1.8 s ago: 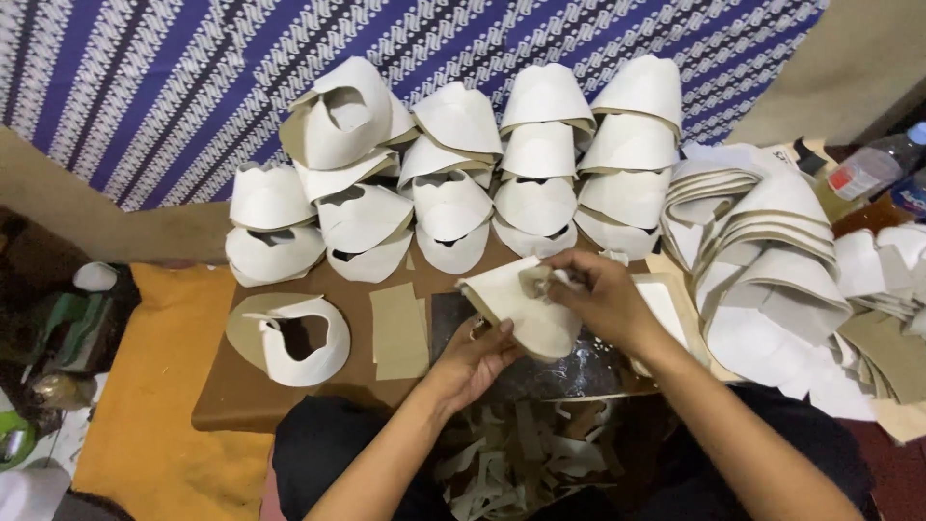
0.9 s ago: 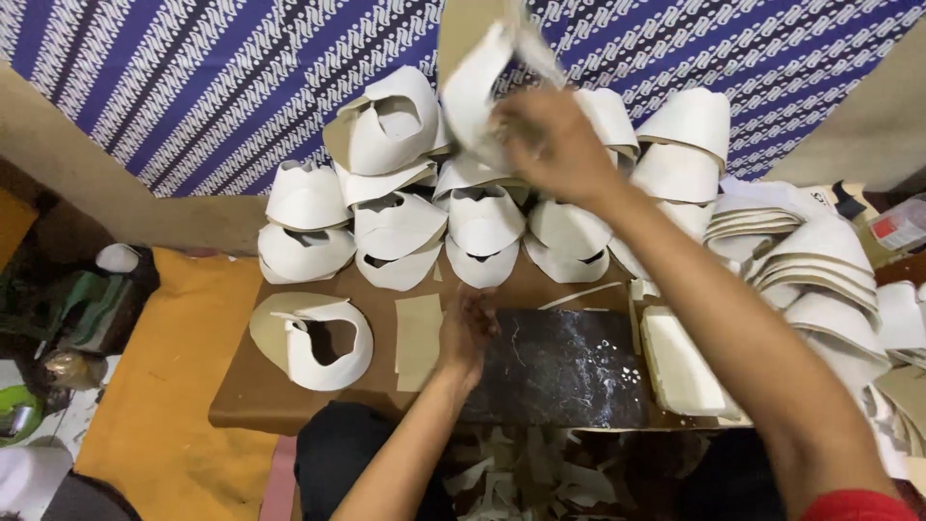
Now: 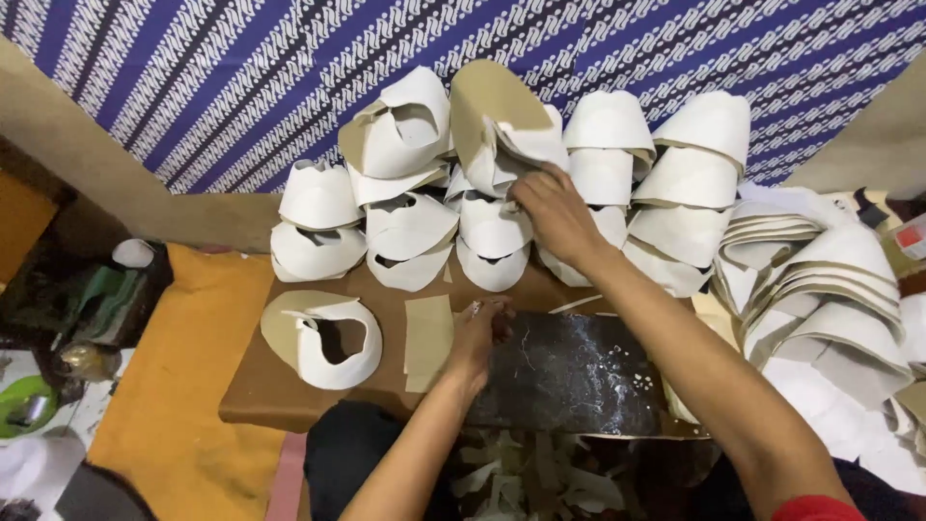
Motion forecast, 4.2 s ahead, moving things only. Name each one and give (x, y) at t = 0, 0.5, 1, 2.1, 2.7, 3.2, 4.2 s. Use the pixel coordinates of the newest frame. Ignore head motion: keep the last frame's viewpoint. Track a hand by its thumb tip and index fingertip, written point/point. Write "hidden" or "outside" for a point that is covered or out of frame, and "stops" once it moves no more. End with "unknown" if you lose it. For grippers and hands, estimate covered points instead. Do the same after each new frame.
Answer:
white and tan shoe upper: (323, 339) (323, 339) (323, 339) (339, 329) (389, 330) (444, 345) (375, 320)
small glue sponge: (512, 178) (510, 199) (555, 238) (618, 371) (606, 370) stops
left hand: (497, 304)/(511, 301) (496, 299)/(494, 293) (502, 301)/(492, 288) (348, 335)/(341, 334) (377, 357)/(374, 348) (441, 365)/(441, 335) (380, 367)/(382, 365)
right hand: (523, 202)/(514, 200) (522, 231)/(521, 228) (557, 253)/(551, 244) (634, 378)/(621, 359) (622, 376)/(610, 360) (613, 370)/(604, 354) (618, 368)/(607, 354)

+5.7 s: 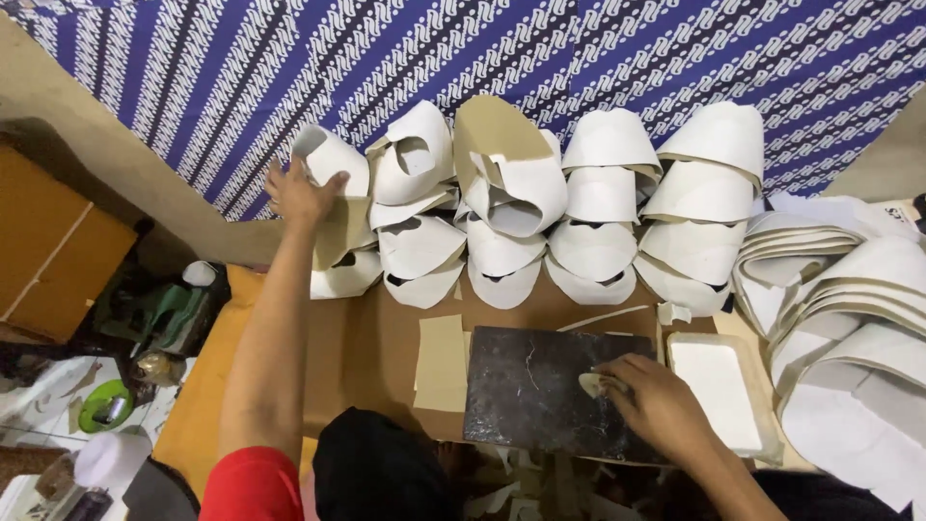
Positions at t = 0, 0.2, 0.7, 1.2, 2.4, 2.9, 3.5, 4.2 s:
white and tan shoe upper: hidden hidden hidden hidden hidden hidden (862, 408) (591, 280)
small glue sponge: (590, 384) (593, 386) (591, 386) (594, 388) (608, 382) (748, 316) (719, 361) (669, 440)
left hand: (345, 173)/(300, 151) (346, 161)/(310, 142) (340, 208)/(273, 192) (381, 249)/(355, 228) (514, 327)/(536, 294) (716, 317)/(713, 299) (861, 348)/(865, 343) (551, 303)/(578, 296)
right hand: (608, 387)/(598, 369) (611, 392)/(600, 373) (608, 391)/(598, 373) (608, 387)/(600, 376) (618, 389)/(616, 371) (759, 324)/(768, 306) (920, 340)/(889, 346) (666, 461)/(658, 394)

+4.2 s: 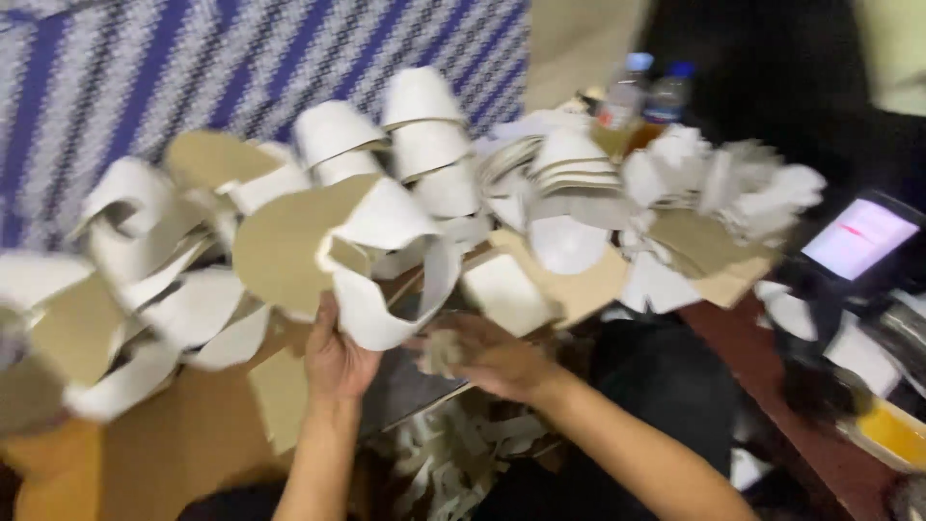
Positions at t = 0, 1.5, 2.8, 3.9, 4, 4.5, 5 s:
white and tan shoe upper: (347, 260) (393, 350) (387, 347) (375, 347) stops
small glue sponge: (440, 352) (436, 352) (417, 370) (497, 273) (496, 273) (493, 274) (524, 315)
left hand: (323, 297)/(345, 279) (381, 348)/(375, 341) (378, 306)/(348, 315) (403, 368)/(392, 339) (410, 379)/(391, 338) (414, 401)/(391, 336) (404, 396)/(369, 337)
right hand: (440, 368)/(422, 322) (435, 357)/(439, 347) (418, 372)/(420, 365) (499, 278)/(491, 263) (502, 276)/(499, 264) (496, 276)/(497, 273) (531, 323)/(530, 314)

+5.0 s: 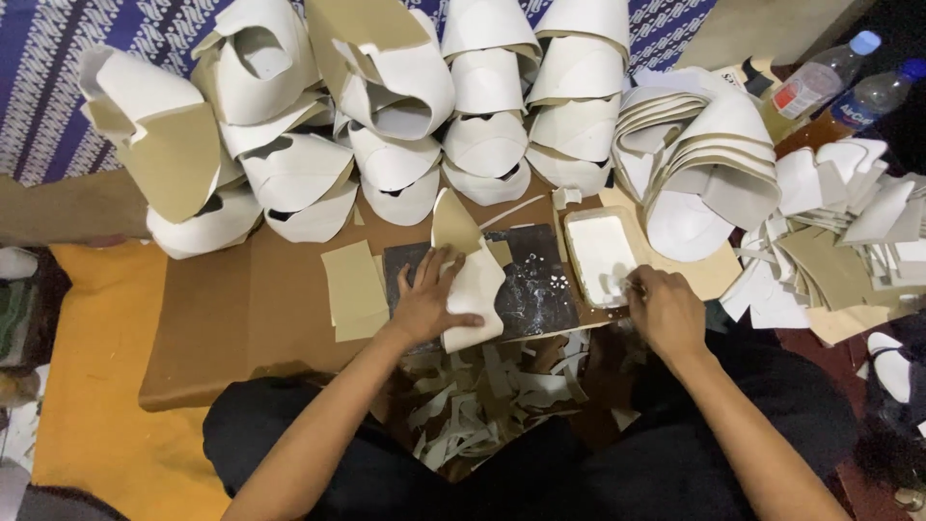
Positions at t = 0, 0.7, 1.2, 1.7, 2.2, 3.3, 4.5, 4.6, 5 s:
small glue sponge: (629, 287) (482, 259) (454, 261) (460, 298) (493, 330) (491, 324) (479, 241) (483, 261) (490, 265)
left hand: (487, 324)/(462, 256) (473, 325)/(444, 246) (471, 322)/(445, 248) (465, 338)/(444, 246) stops
right hand: (636, 296)/(636, 287) (479, 262)/(485, 257) (453, 266)/(451, 259) (463, 295)/(457, 302) (501, 326)/(493, 336) (494, 327)/(489, 322) (480, 236)/(473, 245) (489, 257)/(480, 266) (494, 269)/(485, 272)

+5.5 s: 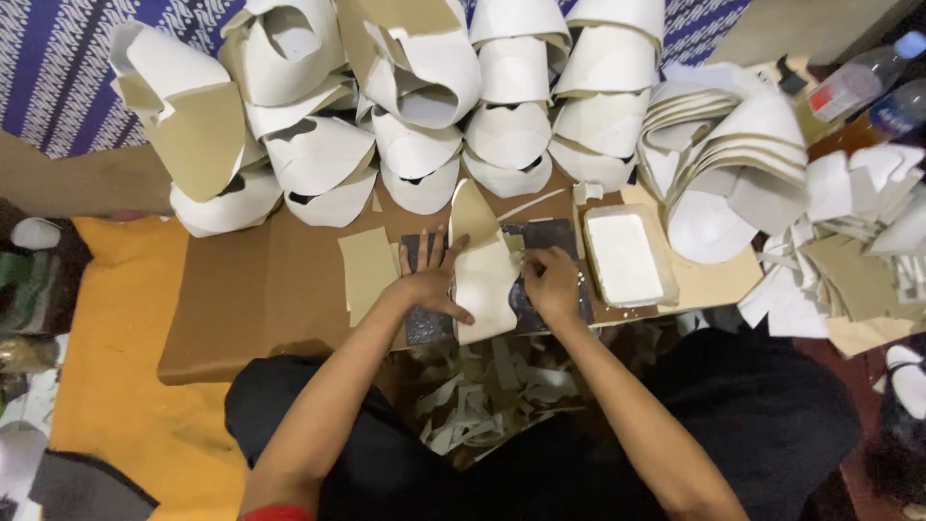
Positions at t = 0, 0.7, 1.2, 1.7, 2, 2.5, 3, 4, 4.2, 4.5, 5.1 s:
white and tan shoe upper: (482, 263) (483, 262) (481, 260) (479, 264) (482, 263) (481, 264) (480, 267) (510, 259) stops
small glue sponge: (519, 260) (508, 332) (460, 261) (497, 245) (500, 247) (518, 278) (536, 309) (553, 289) (528, 282) (532, 310) (540, 284)
left hand: (479, 329)/(463, 236) (480, 329)/(463, 235) (479, 330)/(462, 237) (478, 329)/(463, 237) (483, 329)/(465, 236) (474, 326)/(463, 238) (474, 319)/(443, 244) (520, 266)/(503, 268) stops
right hand: (530, 262)/(524, 258) (524, 332)/(507, 337) (458, 267)/(460, 266) (499, 244)/(496, 244) (505, 248)/(503, 252) (529, 286)/(521, 287) (552, 316)/(540, 304) (553, 289)/(549, 277) (538, 288)/(531, 285) (535, 312)/(527, 310) (540, 284)/(535, 285)

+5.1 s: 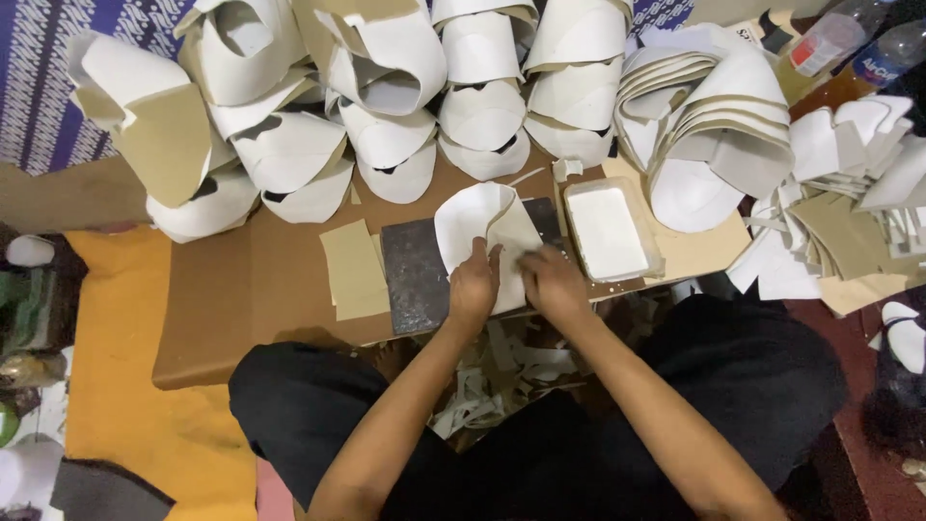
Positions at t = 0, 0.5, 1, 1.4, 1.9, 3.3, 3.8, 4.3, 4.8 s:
white and tan shoe upper: (489, 242) (489, 242) (486, 243) (471, 245) (462, 303) (471, 290) stops
small glue sponge: (524, 265) (517, 259) (516, 257) (527, 324) (497, 312) (614, 205) (608, 207) (617, 256) (479, 219)
left hand: (499, 251)/(489, 253) (499, 251)/(488, 252) (496, 247)/(486, 253) (475, 254)/(476, 229) (457, 245)/(465, 248) (496, 294)/(484, 247) (497, 300)/(494, 248) (499, 311)/(457, 241) (499, 311)/(454, 243)
right hand: (523, 265)/(519, 266) (520, 262)/(515, 262) (521, 260)/(515, 256) (533, 323)/(524, 309) (503, 313)/(497, 296) (620, 211)/(619, 204) (617, 210)/(617, 205) (616, 263)/(617, 256) (478, 222)/(480, 223)

